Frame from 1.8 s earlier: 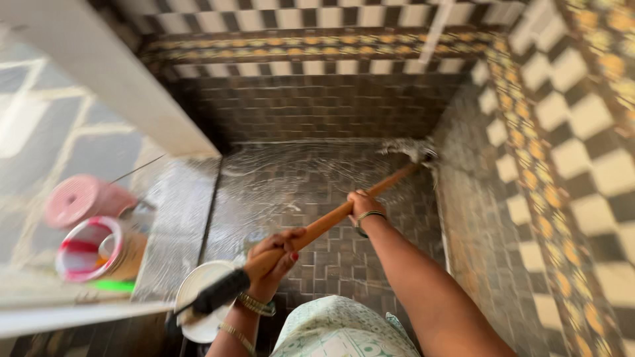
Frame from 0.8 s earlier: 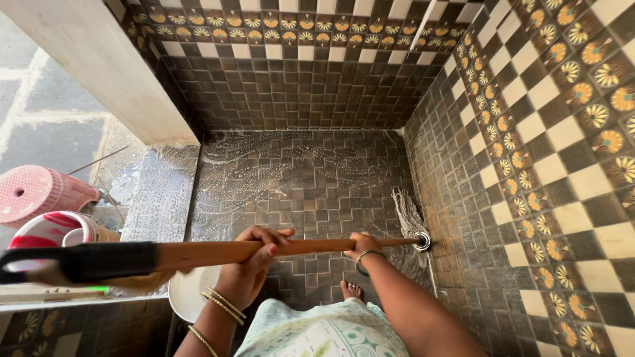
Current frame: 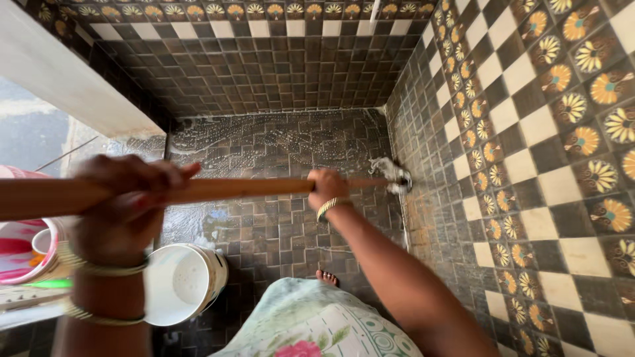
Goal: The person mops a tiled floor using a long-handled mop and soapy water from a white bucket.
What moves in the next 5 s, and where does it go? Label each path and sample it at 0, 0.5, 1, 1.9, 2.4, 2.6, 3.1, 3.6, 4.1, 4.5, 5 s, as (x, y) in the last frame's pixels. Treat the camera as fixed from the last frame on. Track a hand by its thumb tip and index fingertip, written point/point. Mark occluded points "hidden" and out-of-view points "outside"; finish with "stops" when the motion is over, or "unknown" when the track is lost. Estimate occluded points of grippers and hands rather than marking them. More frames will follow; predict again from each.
long-handled string mop with orange-brown handle: (303, 185) (312, 181) (263, 222) (269, 204) (263, 210) (252, 227) (306, 169) (282, 251) (251, 204) (285, 228) (315, 245)
left hand: (140, 198)/(127, 191) (208, 227)/(196, 225) (66, 274)/(62, 279) (181, 245)/(167, 247) (162, 287)/(158, 281) (123, 293)/(117, 288) (263, 208)/(257, 203) (210, 271)/(200, 270) (81, 258)/(80, 247) (230, 259)/(225, 255) (232, 233)/(229, 232)
right hand: (315, 188)/(310, 184) (323, 178)/(321, 177) (282, 220)/(274, 216) (290, 198)/(287, 198) (275, 204)/(274, 205) (273, 225)/(267, 223) (320, 169)/(318, 167) (302, 254)/(299, 252) (258, 210)/(256, 204) (307, 229)/(303, 226) (344, 248)/(344, 255)

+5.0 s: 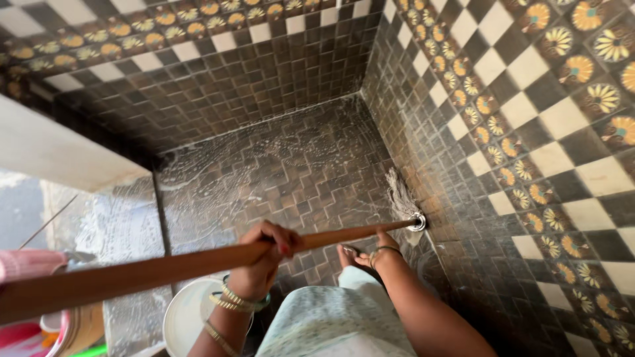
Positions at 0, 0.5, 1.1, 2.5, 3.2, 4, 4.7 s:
long-handled string mop with orange-brown handle: (352, 233) (293, 206) (294, 204) (301, 185) (303, 213) (302, 242) (327, 269)
left hand: (283, 245)/(279, 245) (237, 219)/(237, 222) (182, 261)/(188, 260) (223, 291)/(229, 285) (189, 311)/(203, 300) (196, 345)/(221, 339) outside
right hand: (373, 227)/(373, 235) (295, 192)/(299, 196) (295, 194)/(294, 198) (298, 171)/(304, 169) (314, 207)/(322, 205) (302, 233)/(309, 225) (315, 249)/(317, 255)

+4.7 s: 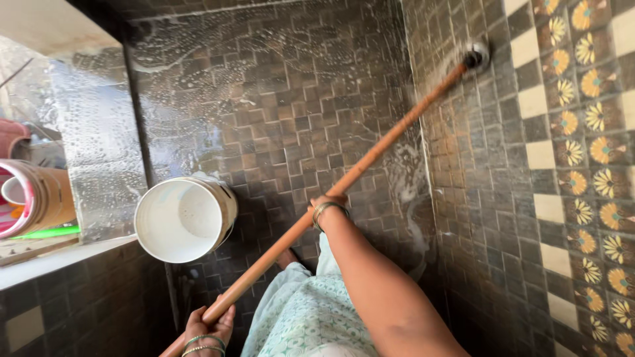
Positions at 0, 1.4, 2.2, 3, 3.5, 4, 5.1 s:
long-handled string mop with orange-brown handle: (319, 206) (327, 210) (384, 256) (317, 285) (276, 211) (309, 94) (164, 203)
left hand: (203, 304)/(218, 297) (120, 322)/(125, 325) outside outside unknown
right hand: (312, 182)/(312, 188) (347, 159)/(344, 162) (353, 205)/(370, 166) (335, 241)/(352, 225) (313, 170)/(317, 166) (333, 77)/(337, 62) (211, 139)/(229, 134)

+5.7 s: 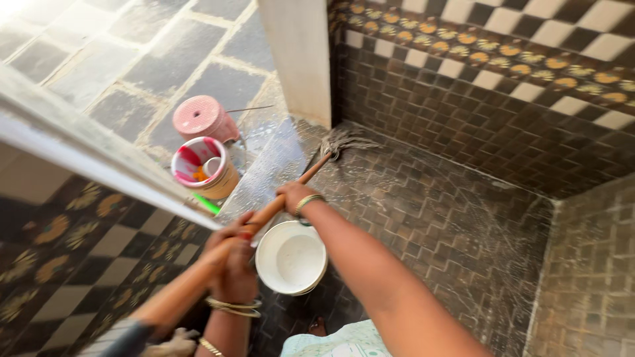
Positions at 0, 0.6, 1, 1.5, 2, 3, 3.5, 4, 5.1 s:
long-handled string mop with orange-brown handle: (281, 202) (440, 228) (439, 239) (307, 219) (330, 211) (365, 196) (297, 213) (435, 218) (254, 236)
left hand: (245, 236)/(243, 231) (409, 237)/(409, 230) (415, 245)/(408, 237) (287, 269)/(283, 264) (291, 228)/(294, 226) (356, 234)/(345, 227) (281, 243)/(278, 244) (422, 233)/(424, 226) (215, 274)/(217, 273)
right hand: (284, 205)/(278, 196) (442, 220)/(440, 216) (435, 246)/(447, 236) (316, 217)/(312, 206) (329, 220)/(331, 208) (378, 180)/(373, 187) (305, 210)/(297, 199) (439, 217)/(435, 213) (265, 234)/(265, 222)

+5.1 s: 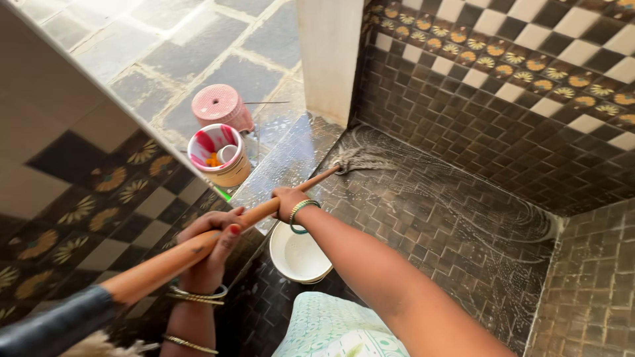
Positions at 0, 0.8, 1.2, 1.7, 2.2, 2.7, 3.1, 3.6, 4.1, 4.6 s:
long-handled string mop with orange-brown handle: (270, 206) (449, 254) (468, 279) (311, 226) (267, 224) (442, 266) (411, 278) (286, 247) (325, 236) (435, 290)
left hand: (239, 224)/(240, 224) (424, 251)/(426, 250) (451, 274)/(452, 271) (287, 255)/(285, 249) (218, 213)/(221, 212) (421, 260)/(428, 259) (374, 256)/(376, 259) (249, 291)/(253, 286) (268, 204)/(272, 203) (414, 253)/(416, 247)
right hand: (276, 211)/(277, 200) (437, 262)/(442, 249) (456, 283)/(464, 277) (318, 227)/(319, 216) (259, 233)/(268, 220) (433, 269)/(441, 265) (402, 282)/(408, 276) (285, 242)/(283, 232) (320, 239)/(321, 233) (432, 290)/(435, 292)

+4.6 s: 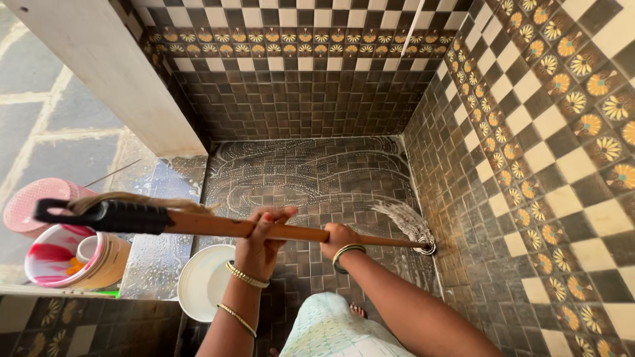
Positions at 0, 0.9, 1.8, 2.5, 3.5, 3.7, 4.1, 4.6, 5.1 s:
long-handled string mop with orange-brown handle: (316, 235) (97, 323) (347, 172) (387, 307) (290, 220) (312, 257) outside outside (294, 238)
left hand: (270, 215)/(272, 209) outside (317, 187)/(315, 176) (370, 297)/(379, 289) (241, 211)/(237, 219) (242, 218)/(239, 227) outside outside (240, 243)/(235, 246)
right hand: (322, 237)/(326, 237) (125, 321)/(119, 307) (347, 179)/(346, 171) (380, 317)/(392, 304) (285, 218)/(288, 215) (309, 255)/(310, 247) outside outside (304, 236)/(309, 230)

